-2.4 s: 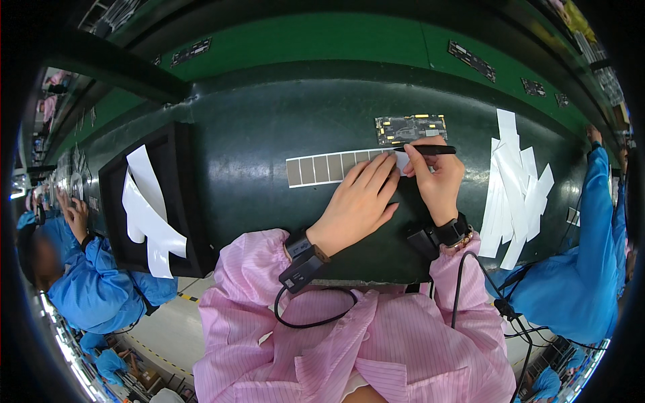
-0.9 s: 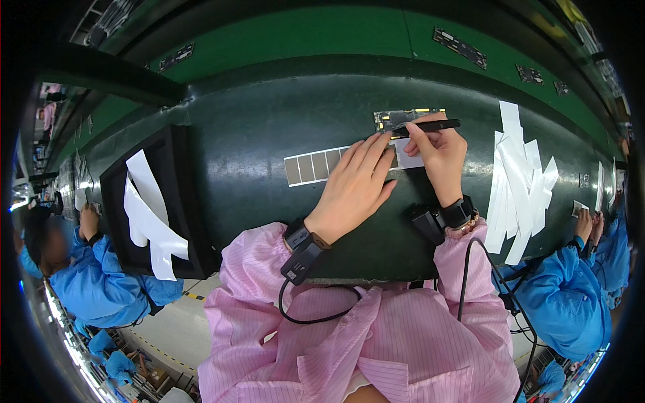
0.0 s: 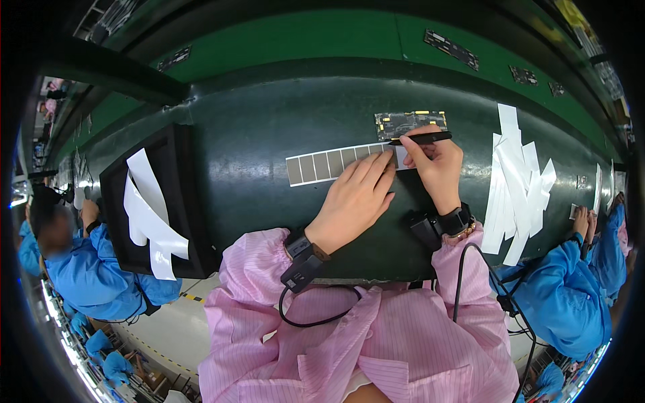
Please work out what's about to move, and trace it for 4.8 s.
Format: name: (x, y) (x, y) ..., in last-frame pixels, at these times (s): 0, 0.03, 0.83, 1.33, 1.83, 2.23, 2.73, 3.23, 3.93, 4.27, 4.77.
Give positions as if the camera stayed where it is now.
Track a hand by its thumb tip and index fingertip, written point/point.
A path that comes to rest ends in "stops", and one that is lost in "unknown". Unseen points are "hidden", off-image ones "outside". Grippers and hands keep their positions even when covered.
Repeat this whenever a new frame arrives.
black tweezers: (421, 138) (421, 137) (429, 106) (427, 107) (426, 107) (423, 108) (474, 116) (470, 112) (458, 124) (431, 134) (425, 133)
black circuit board: (410, 124) (410, 124) (410, 124) (410, 124) (410, 124) (410, 124) (385, 60) (268, 24) stops
black circuit board: (451, 49) (451, 49) (451, 49) (451, 49) (451, 49) (451, 49) (451, 49) (432, 41) (413, 110) (405, 111) (405, 111)
left hand: (389, 195)/(393, 166) (388, 195)/(393, 166) (389, 165)/(391, 135) (388, 165)/(392, 134) (388, 165)/(391, 134) (391, 161)/(393, 131) (367, 78)/(366, 50) (404, 42)/(405, 19) (393, 124)/(388, 96) (392, 187)/(397, 166) (389, 186)/(397, 164)
right hand: (403, 140)/(407, 137) (403, 140)/(406, 137) (411, 104)/(413, 105) (407, 104)/(409, 105) (407, 105)/(409, 107) (405, 107)/(409, 107) (460, 108)/(461, 108) (455, 105)/(455, 105) (438, 122)/(440, 118) (413, 134)/(418, 132) (410, 134)/(415, 132)

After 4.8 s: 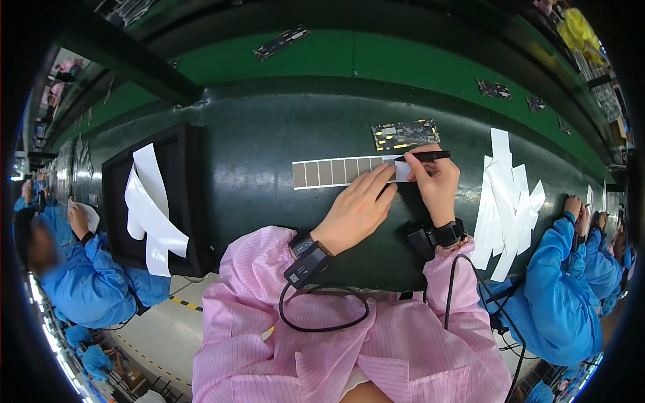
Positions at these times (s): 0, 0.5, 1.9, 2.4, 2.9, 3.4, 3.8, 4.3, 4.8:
black tweezers: (421, 156) (425, 156) (418, 133) (416, 134) (417, 150) (417, 150) (424, 120) (414, 118) (412, 119)
right hand: (407, 156)/(411, 155) (410, 154)/(413, 154) (402, 133)/(403, 131) (403, 133)/(406, 132) (401, 150)/(405, 148) (400, 149)/(405, 148) (410, 118)/(411, 122) (399, 115)/(401, 119) (395, 118)/(398, 120)

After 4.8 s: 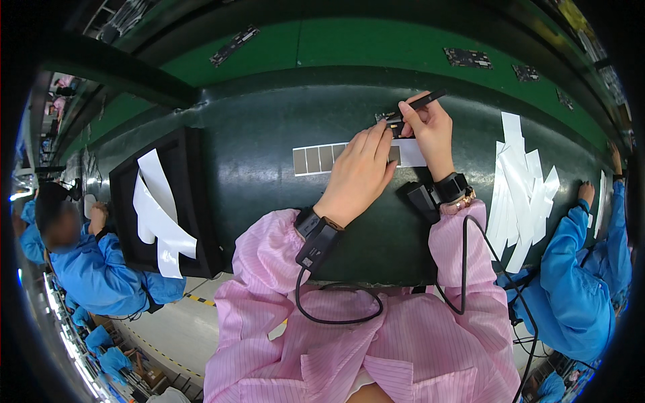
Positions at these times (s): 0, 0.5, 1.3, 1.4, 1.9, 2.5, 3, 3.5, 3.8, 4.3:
black tweezers: (418, 104) (474, 115) (487, 122) (491, 124) (477, 123) (426, 140) (428, 142) (427, 145) (427, 143) (431, 139)
black circuit board: (402, 123) (424, 121) (267, 26) stops
black circuit board: (468, 58) (468, 58) (458, 52) (458, 54) (408, 123) (414, 129) stops
left hand: (390, 162)/(390, 131) (406, 132)/(413, 95) (442, 62)/(437, 31) (441, 59)/(437, 31) (391, 136)/(392, 100) (388, 184)/(394, 156) (388, 189)/(394, 158) (387, 188)/(398, 161) stops
right hand: (400, 104)/(404, 105) (458, 107)/(459, 105) (470, 112)/(468, 113) (476, 112)/(473, 114) (467, 116)/(465, 116) (409, 140)/(414, 137) (411, 142)/(415, 141) (411, 145)/(414, 143) (410, 143)/(414, 142) (414, 140)/(418, 140)

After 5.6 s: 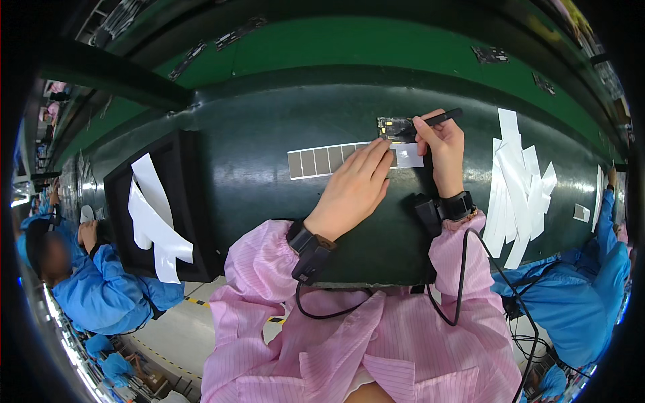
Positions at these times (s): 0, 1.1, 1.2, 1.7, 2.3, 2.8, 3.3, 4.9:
black tweezers: (434, 120) (437, 122) (440, 123) (421, 133) (432, 124) (430, 104) (427, 105) (428, 134)
left hand: (384, 182)/(391, 153) (388, 175)/(393, 149) (388, 176)/(392, 150) (389, 188)/(397, 162) (390, 187)/(397, 162) (391, 162)/(397, 140) (390, 160)/(395, 134) (395, 185)/(402, 165)
right hand: (416, 119)/(418, 123) (421, 118)/(424, 119) (423, 120)/(427, 120) (405, 134)/(410, 133) (417, 123)/(420, 123) (412, 100)/(416, 106) (409, 101)/(412, 107) (412, 134)/(416, 135)

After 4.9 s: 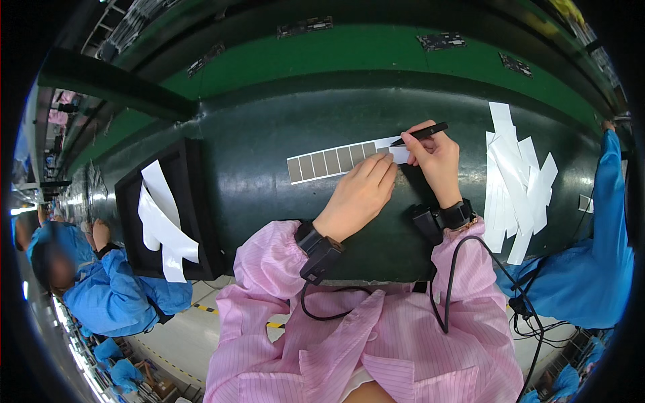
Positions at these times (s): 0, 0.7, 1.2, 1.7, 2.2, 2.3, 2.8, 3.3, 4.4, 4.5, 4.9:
black tweezers: (419, 134) (420, 141) (423, 136) (421, 137) (418, 138) (419, 136) (441, 129) (465, 125) (441, 114) (434, 106) (431, 105)
black circuit board: (441, 41) (441, 41) (441, 41) (441, 41) (441, 41) (441, 41) (441, 41) (415, 35) (412, 130) stops
right hand: (404, 136)/(409, 136) (404, 141)/(408, 142) (405, 137)/(410, 139) (405, 139)/(408, 138) (402, 139)/(406, 139) (403, 139)/(407, 138) (420, 129)/(423, 129) (454, 116)/(454, 121) (432, 108)/(430, 111) (424, 101)/(423, 104) (418, 102)/(419, 107)

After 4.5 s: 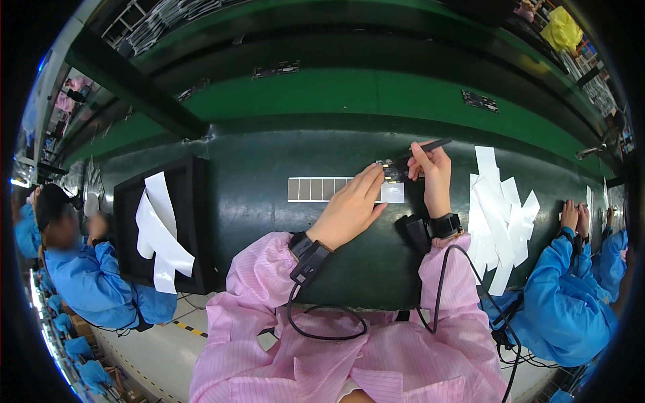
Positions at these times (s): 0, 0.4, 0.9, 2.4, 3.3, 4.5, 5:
black tweezers: (423, 149) (420, 149) (417, 151) (402, 175) (400, 176) (424, 163) (423, 162)
left hand: (382, 205)/(382, 172) (382, 207)/(380, 172) (382, 206)/(381, 171) (384, 234)/(387, 204) (385, 232)/(389, 202) (387, 221)/(389, 194) (387, 220)/(388, 194)
right hand: (415, 144)/(414, 148) (409, 146)/(410, 150) (406, 147)/(406, 151) (387, 177)/(392, 176) (385, 178)/(390, 176) (412, 160)/(412, 162) (410, 161)/(410, 162)

